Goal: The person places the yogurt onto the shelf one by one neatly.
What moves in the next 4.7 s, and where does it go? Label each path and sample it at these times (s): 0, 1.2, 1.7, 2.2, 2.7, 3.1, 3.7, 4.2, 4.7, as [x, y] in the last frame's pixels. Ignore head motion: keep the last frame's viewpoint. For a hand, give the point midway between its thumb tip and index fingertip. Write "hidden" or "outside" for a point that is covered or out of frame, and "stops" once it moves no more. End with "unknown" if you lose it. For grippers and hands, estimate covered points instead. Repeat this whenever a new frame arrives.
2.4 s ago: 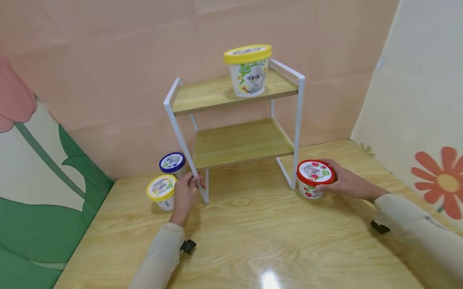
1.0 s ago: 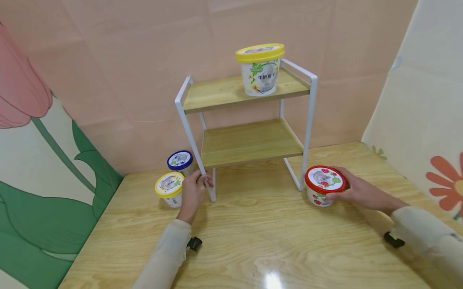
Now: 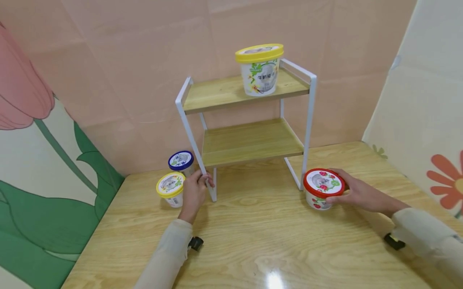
red-lidded yogurt cup: [322, 189] [314, 192] [310, 192] [309, 191] [309, 186] [310, 181] [310, 177] [309, 172] [309, 167]
right hand: [335, 184] [325, 189] [321, 190] [321, 188] [321, 182] [322, 177] [322, 173] [320, 168] [320, 162]

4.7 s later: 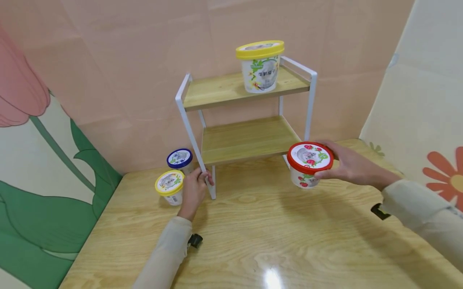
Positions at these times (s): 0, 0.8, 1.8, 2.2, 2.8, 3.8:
red-lidded yogurt cup: [309, 165] [310, 153] [298, 148] [293, 147] [284, 145] [276, 139]
right hand: [319, 160] [323, 149] [310, 145] [304, 144] [297, 143] [288, 132]

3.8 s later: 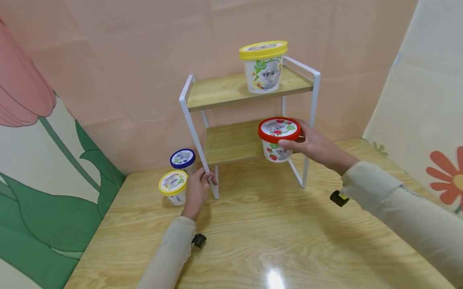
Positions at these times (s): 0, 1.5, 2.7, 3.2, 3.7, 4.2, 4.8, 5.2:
red-lidded yogurt cup: [279, 139] [273, 133] stops
left hand: [221, 174] [221, 173] [221, 174] [221, 174] [220, 173] [183, 166] [182, 178] [185, 178]
right hand: [291, 132] [287, 125] [306, 157] [318, 168] [311, 166] [313, 168] stops

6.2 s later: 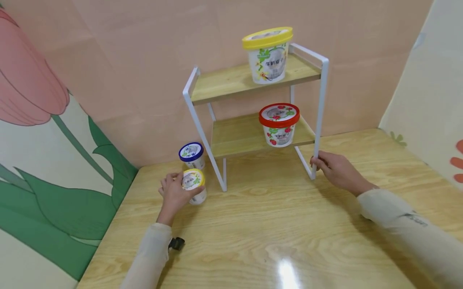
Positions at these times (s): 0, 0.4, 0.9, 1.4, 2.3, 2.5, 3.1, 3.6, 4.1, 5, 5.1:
yellow-lidded yogurt cup: [194, 185] [201, 188] [205, 191] [209, 193] stops
left hand: [201, 180] [207, 182] [214, 186] [218, 191] [217, 187] [219, 188] [216, 188] [211, 185] [207, 187] [214, 186] [213, 186]

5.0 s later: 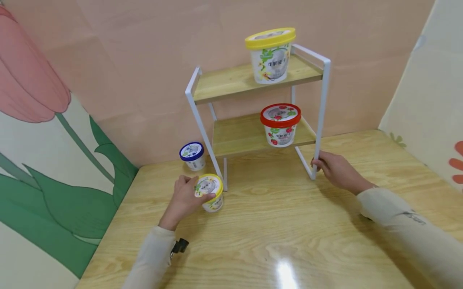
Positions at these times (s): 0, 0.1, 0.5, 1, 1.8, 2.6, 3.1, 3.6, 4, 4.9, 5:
yellow-lidded yogurt cup: [210, 192] [210, 192] [211, 193] [212, 193] [220, 195] [218, 185] [216, 178] [214, 173] [215, 173] [218, 165] [218, 165]
left hand: [215, 185] [214, 186] [214, 188] [216, 188] [225, 192] [224, 182] [222, 176] [220, 170] [220, 169] [222, 162] [222, 162]

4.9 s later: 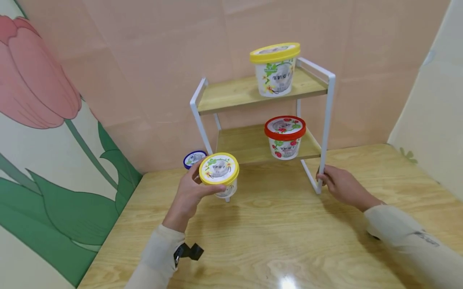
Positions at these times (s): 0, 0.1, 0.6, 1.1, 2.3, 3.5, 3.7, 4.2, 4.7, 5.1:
yellow-lidded yogurt cup: [221, 174] [220, 174] [218, 169] [217, 161] [211, 148] [206, 130] [206, 129] [201, 119] [197, 112] [196, 103]
left hand: [225, 172] [225, 171] [223, 167] [222, 157] [213, 141] [208, 122] [209, 120] [203, 109] [199, 101] [197, 92]

